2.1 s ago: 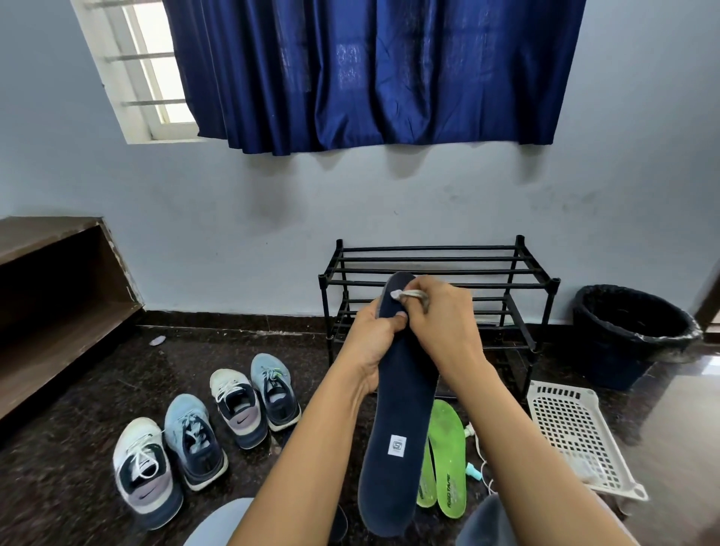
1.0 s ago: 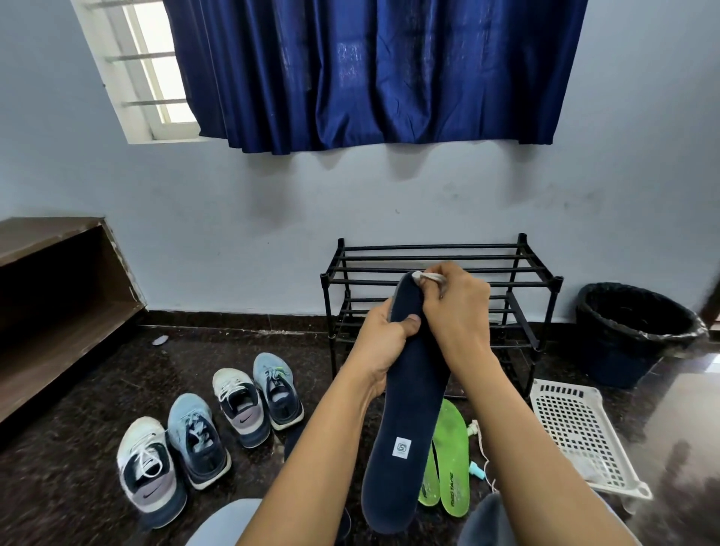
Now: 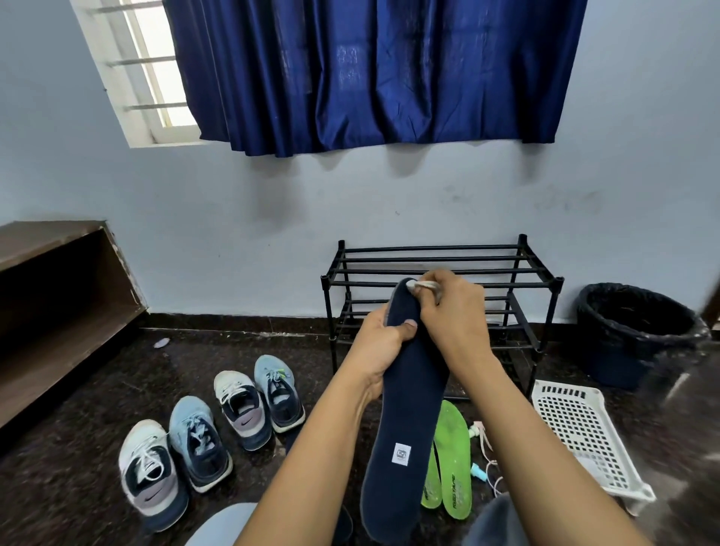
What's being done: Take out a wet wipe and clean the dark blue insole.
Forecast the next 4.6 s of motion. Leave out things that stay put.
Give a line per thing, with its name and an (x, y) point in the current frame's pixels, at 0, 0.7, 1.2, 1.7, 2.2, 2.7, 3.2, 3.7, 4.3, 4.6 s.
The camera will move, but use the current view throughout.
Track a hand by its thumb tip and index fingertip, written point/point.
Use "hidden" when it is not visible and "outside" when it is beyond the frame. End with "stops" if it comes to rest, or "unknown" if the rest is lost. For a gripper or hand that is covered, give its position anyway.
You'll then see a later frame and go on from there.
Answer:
dark blue insole: (408, 410) (412, 414) (416, 415) (407, 410) (408, 407) (410, 409) (404, 405) (402, 403) (411, 403) (408, 392)
white wet wipe: (422, 285) (413, 282) (426, 276) (416, 286) (416, 282) (433, 278) (419, 289) (421, 293) (428, 290) (444, 275)
left hand: (416, 326)/(427, 315) (423, 331)/(433, 293) (427, 333)/(435, 297) (426, 329)/(435, 294) (426, 325)/(435, 292) (419, 327)/(432, 293) (411, 321)/(421, 292) (410, 317)/(418, 293) (412, 319)/(420, 301) (406, 309)/(412, 292)
right hand: (421, 280)/(421, 282) (407, 277)/(408, 275) (419, 268)/(423, 270) (410, 280)/(411, 279) (410, 274)/(411, 276) (427, 267)/(427, 273) (415, 282)/(415, 284) (414, 285)/(418, 286) (427, 283)/(426, 287) (449, 273)/(443, 278)

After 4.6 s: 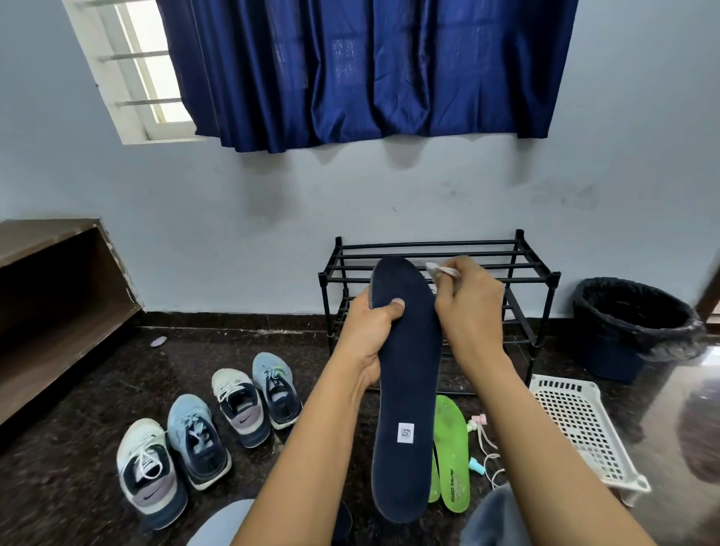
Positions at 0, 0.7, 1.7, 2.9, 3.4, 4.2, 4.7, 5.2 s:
dark blue insole: (407, 387) (407, 393) (410, 395) (409, 382) (419, 385) (420, 394) (419, 396) (425, 401)
white wet wipe: (442, 270) (424, 274) (416, 282) (426, 291) (412, 292) (429, 285) (422, 303) (435, 290)
left hand: (404, 305)/(411, 287) (407, 312)/(417, 299) (406, 315)/(415, 301) (400, 306)/(406, 296) (407, 314)/(416, 304) (415, 319)/(425, 313) (415, 321)/(424, 312) (419, 325)/(428, 317)
right hand: (447, 268)/(441, 274) (424, 269)/(423, 272) (415, 275)/(416, 278) (423, 285)/(423, 290) (410, 289)/(407, 292) (424, 282)/(424, 287) (416, 300)/(417, 306) (435, 288)/(431, 289)

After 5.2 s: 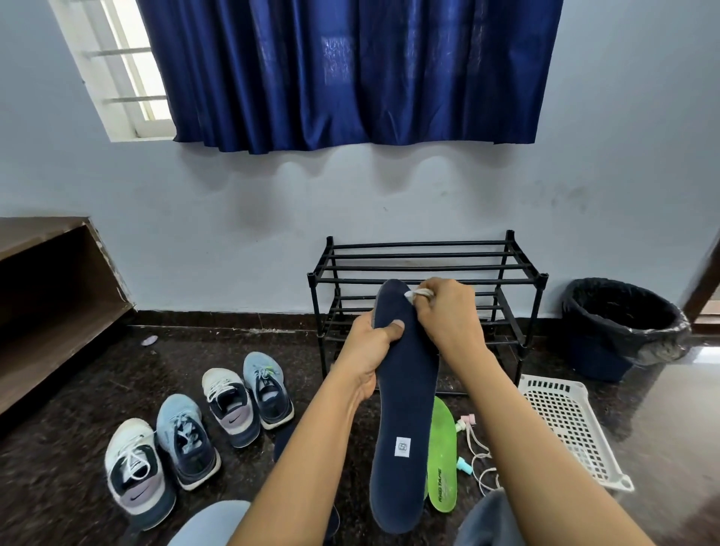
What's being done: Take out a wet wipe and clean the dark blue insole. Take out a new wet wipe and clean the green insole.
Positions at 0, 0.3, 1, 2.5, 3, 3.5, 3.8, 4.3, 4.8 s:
dark blue insole: (405, 405) (410, 404) (406, 397) (361, 458) (360, 462) (355, 446) stops
white wet wipe: (417, 294) (412, 306) (402, 309) (417, 416) (408, 426) (484, 393) (574, 365) (625, 300) hidden
left hand: (401, 329)/(410, 320) (403, 329)/(411, 320) (399, 327)/(407, 317) (345, 424)/(337, 431) (346, 426)/(328, 423) (431, 383)/(433, 374) (514, 393)/(520, 389) (561, 378)/(569, 376) (549, 389)/(557, 387)
right hand: (417, 292)/(414, 293) (410, 303)/(408, 306) (408, 306)/(405, 309) (415, 411)/(414, 409) (409, 426)/(415, 420) (487, 393)/(488, 387) (575, 368)/(579, 363) (635, 307)/(632, 306) (626, 337)/(624, 335)

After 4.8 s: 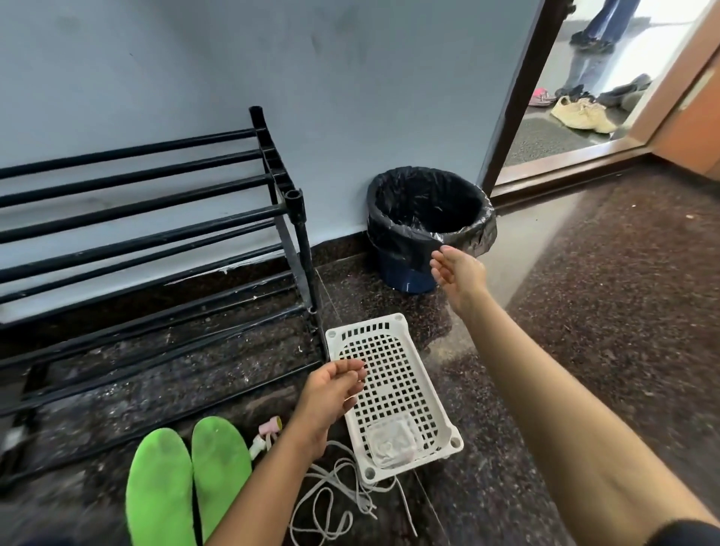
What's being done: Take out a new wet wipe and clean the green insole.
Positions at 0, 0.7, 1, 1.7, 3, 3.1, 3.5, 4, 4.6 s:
white wet wipe: (394, 439) (394, 439) (384, 440) (388, 436) (194, 521) (183, 532) outside outside outside
left hand: (353, 373)/(364, 365) (357, 440)/(366, 433) (355, 447)/(365, 440) (354, 442)/(360, 437) (180, 520)/(193, 510) (167, 529)/(176, 517) (147, 543)/(149, 540) (161, 543)/(162, 540) outside
right hand: (439, 253)/(436, 250) (397, 441)/(411, 438) (400, 437)/(405, 439) (410, 420)/(408, 426) (201, 514)/(198, 500) (191, 519)/(190, 509) (173, 537)/(171, 536) outside/(171, 537) outside

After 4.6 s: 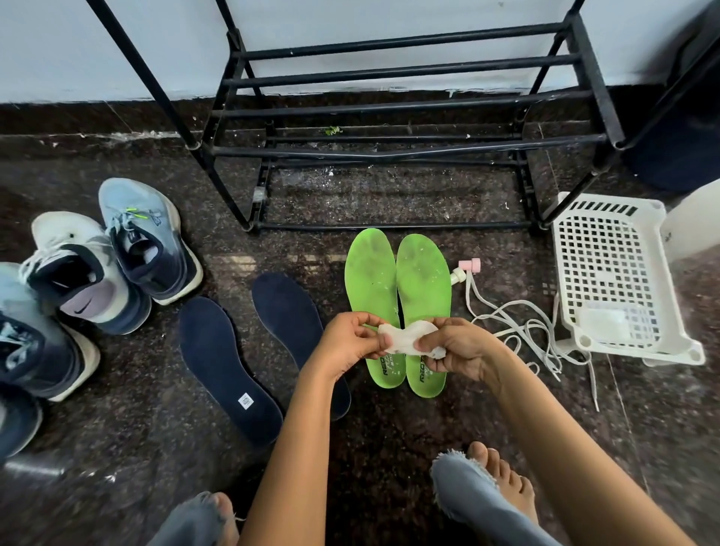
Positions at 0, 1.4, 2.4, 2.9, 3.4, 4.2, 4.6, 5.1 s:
white wet wipe: (408, 338) (402, 325) (401, 330) (430, 319) (406, 295) hidden hidden hidden
green insole: (374, 302) (374, 302) (374, 302) (372, 304) (323, 283) hidden hidden hidden
left hand: (392, 340)/(386, 328) (397, 317)/(396, 316) (362, 316)/(349, 311) (369, 326)/(374, 325) (322, 317)/(332, 301) unknown
right hand: (415, 351)/(411, 330) (414, 312)/(410, 317) (406, 334)/(413, 334) (435, 324)/(433, 322) (406, 305)/(396, 298) unknown

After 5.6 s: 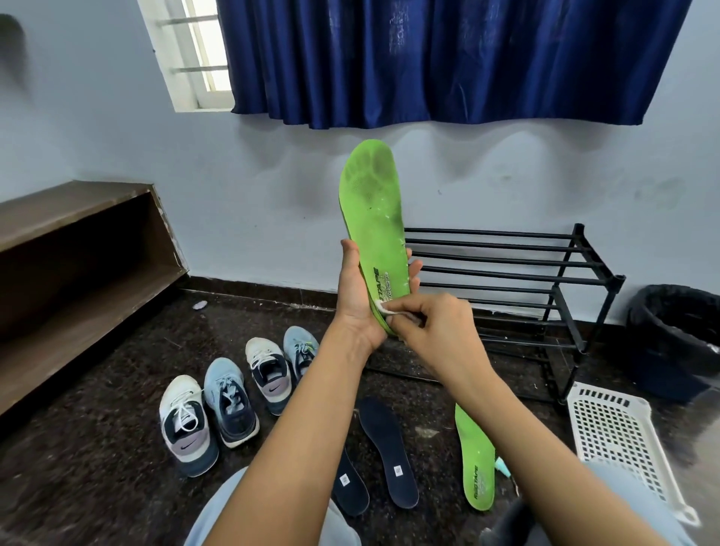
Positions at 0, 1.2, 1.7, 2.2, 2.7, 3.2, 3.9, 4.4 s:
white wet wipe: (387, 307) (370, 313) (377, 314) (380, 290) (380, 285) (370, 298) (368, 288) (368, 298)
green insole: (376, 233) (361, 222) (358, 223) (351, 223) (358, 232) (359, 233) (372, 223) (372, 224)
left hand: (349, 235)/(411, 250) (331, 231)/(396, 242) (324, 231)/(388, 238) (321, 234)/(383, 238) (323, 240)/(386, 245) (327, 237)/(392, 247) (336, 235)/(402, 252) (334, 234)/(394, 250)
right hand: (393, 315)/(381, 302) (380, 317)/(368, 308) (388, 316)/(373, 308) (394, 305)/(381, 291) (394, 299)/(382, 286) (384, 306)/(368, 295) (385, 299)/(372, 290) (380, 308)/(367, 297)

